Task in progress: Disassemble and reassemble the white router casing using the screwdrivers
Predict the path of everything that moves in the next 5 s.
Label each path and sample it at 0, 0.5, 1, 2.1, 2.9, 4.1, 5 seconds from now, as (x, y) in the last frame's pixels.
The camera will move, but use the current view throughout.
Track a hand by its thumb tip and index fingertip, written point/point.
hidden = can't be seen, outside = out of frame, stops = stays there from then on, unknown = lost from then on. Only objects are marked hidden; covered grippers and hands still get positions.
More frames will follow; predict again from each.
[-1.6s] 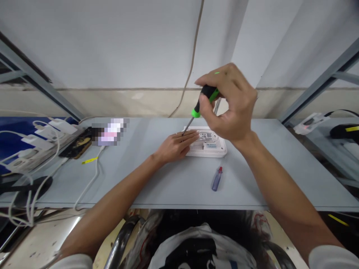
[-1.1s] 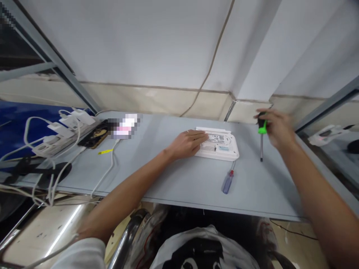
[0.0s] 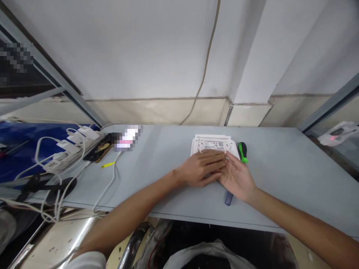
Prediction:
small purple screwdriver: (229, 197) (229, 197) (229, 197) (229, 197) (229, 197) (226, 145) hidden
white router body with circuit board: (215, 149) (214, 149) (216, 154) (208, 151) (206, 150) (192, 151) (193, 152)
white router cover: (215, 146) (214, 146) (216, 149) (208, 146) (206, 146) (191, 146) (191, 148)
left hand: (221, 177)/(233, 161) (220, 174)/(227, 169) (204, 151)/(209, 142) (191, 143)/(199, 142) (192, 143)/(199, 140) (180, 131)/(185, 130) (176, 134)/(185, 133)
right hand: (227, 150)/(219, 152) (219, 156)/(213, 154) (252, 132)/(255, 130) unknown

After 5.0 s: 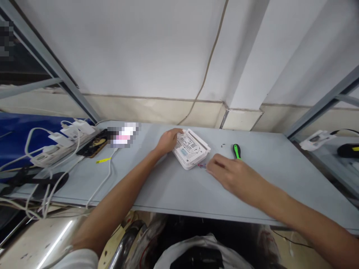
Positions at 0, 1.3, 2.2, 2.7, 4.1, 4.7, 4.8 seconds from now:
small purple screwdriver: hidden (220, 169) (216, 168) (232, 161) (221, 155) stops
white router body with circuit board: (190, 152) (191, 151) (190, 151) (199, 153) (199, 147) stops
white router cover: (189, 148) (190, 146) (190, 146) (199, 150) (198, 142) stops
left hand: (175, 134)/(183, 133) (176, 134)/(184, 133) (176, 134)/(184, 133) (181, 139)/(186, 133) (192, 143)/(190, 137) stops

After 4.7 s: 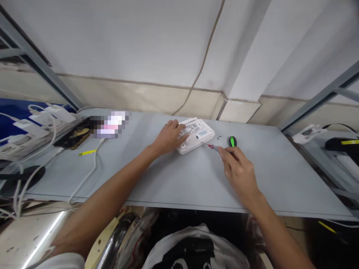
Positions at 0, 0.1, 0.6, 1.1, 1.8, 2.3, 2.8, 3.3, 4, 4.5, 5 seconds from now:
small purple screwdriver: (216, 148) (216, 151) (209, 155) (207, 154) (208, 154) (206, 155) (206, 157) (214, 158) (209, 160) (215, 160) (216, 159)
left hand: (187, 136)/(185, 130) (187, 136)/(185, 129) (187, 136)/(185, 130) (186, 136)/(184, 130) (186, 136)/(184, 130) (186, 136)/(184, 130) (181, 132)/(182, 129) (174, 130)/(178, 127) (177, 134)/(179, 136) (178, 136)/(177, 140) (179, 136)/(175, 143)
right hand: (228, 157)/(217, 150) (224, 157)/(218, 151) (222, 160)/(212, 153) (223, 164)/(206, 156) (225, 165)/(207, 155) (222, 163)/(204, 154) (213, 161)/(210, 156) (223, 163)/(218, 158) (219, 166)/(213, 159) (222, 165)/(209, 158) (220, 166)/(217, 158)

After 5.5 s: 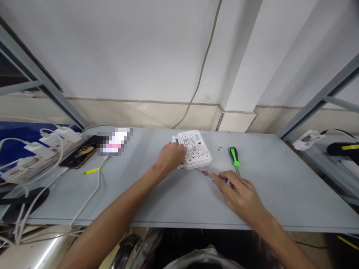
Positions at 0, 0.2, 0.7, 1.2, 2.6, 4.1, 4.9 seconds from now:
small purple screwdriver: (212, 176) (212, 174) (212, 174) (205, 180) (232, 153) hidden (246, 165)
white router body with circuit board: (193, 152) (193, 153) (193, 152) (194, 152) (194, 155) (198, 162) (196, 142)
white router cover: (193, 147) (193, 148) (193, 148) (194, 147) (196, 150) (193, 149) (195, 164)
left hand: (181, 149)/(177, 156) (181, 149)/(177, 156) (183, 149)/(178, 155) (183, 149)/(179, 154) (183, 149)/(189, 140) (184, 135)/(193, 142) (192, 147)/(199, 150)
right hand: (224, 180)/(212, 174) (225, 179)/(211, 173) (221, 178)/(207, 172) (215, 187)/(199, 177) (220, 143)/(231, 149) (214, 149)/(210, 141) (205, 153)/(202, 150)

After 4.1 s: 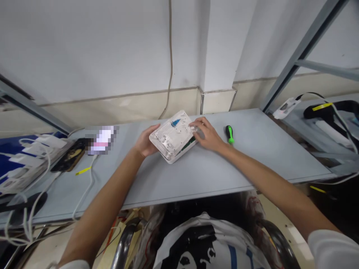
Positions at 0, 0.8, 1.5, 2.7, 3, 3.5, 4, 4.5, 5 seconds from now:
white router body with circuit board: (182, 146) (178, 128) stops
white router cover: (173, 134) (176, 148) (176, 148) (176, 147) (176, 148) (177, 148) (175, 145) (167, 139) (159, 121)
left hand: (161, 123)/(172, 128) (170, 133)/(180, 135) (172, 134)/(174, 133) (172, 132)/(169, 133) (172, 133)/(170, 135) (171, 135)/(170, 137) (169, 132)/(168, 134) (160, 127)/(159, 127) (150, 123)/(148, 119)
right hand: (194, 132)/(189, 125) (183, 136)/(181, 134) (185, 136)/(183, 137) (186, 136)/(181, 135) (187, 137)/(183, 137) (187, 139)/(184, 139) (190, 134)/(188, 134) (182, 154)/(178, 158) (186, 142)/(187, 144)

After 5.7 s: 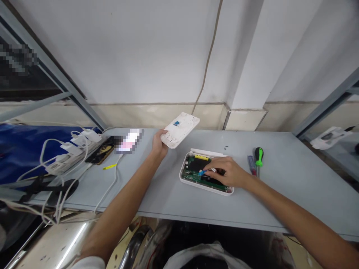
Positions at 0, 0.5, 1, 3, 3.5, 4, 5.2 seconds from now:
small purple screwdriver: (252, 165) (252, 165) (252, 165) (252, 165) (252, 165) (249, 154) (220, 197)
white router cover: (180, 130) (191, 126) (211, 144) (201, 140) stops
left hand: (169, 131)/(172, 124) (178, 129)/(180, 117) (201, 148)/(202, 131) (198, 150)/(198, 147) (199, 156)/(196, 151) (201, 153)/(196, 148) (208, 179)/(215, 150)
right hand: (205, 171)/(203, 171) (217, 154)/(210, 148) (221, 147)/(215, 141) (255, 125)/(252, 125) (250, 158)/(249, 151) (249, 153)/(249, 144) (226, 207)/(216, 213)

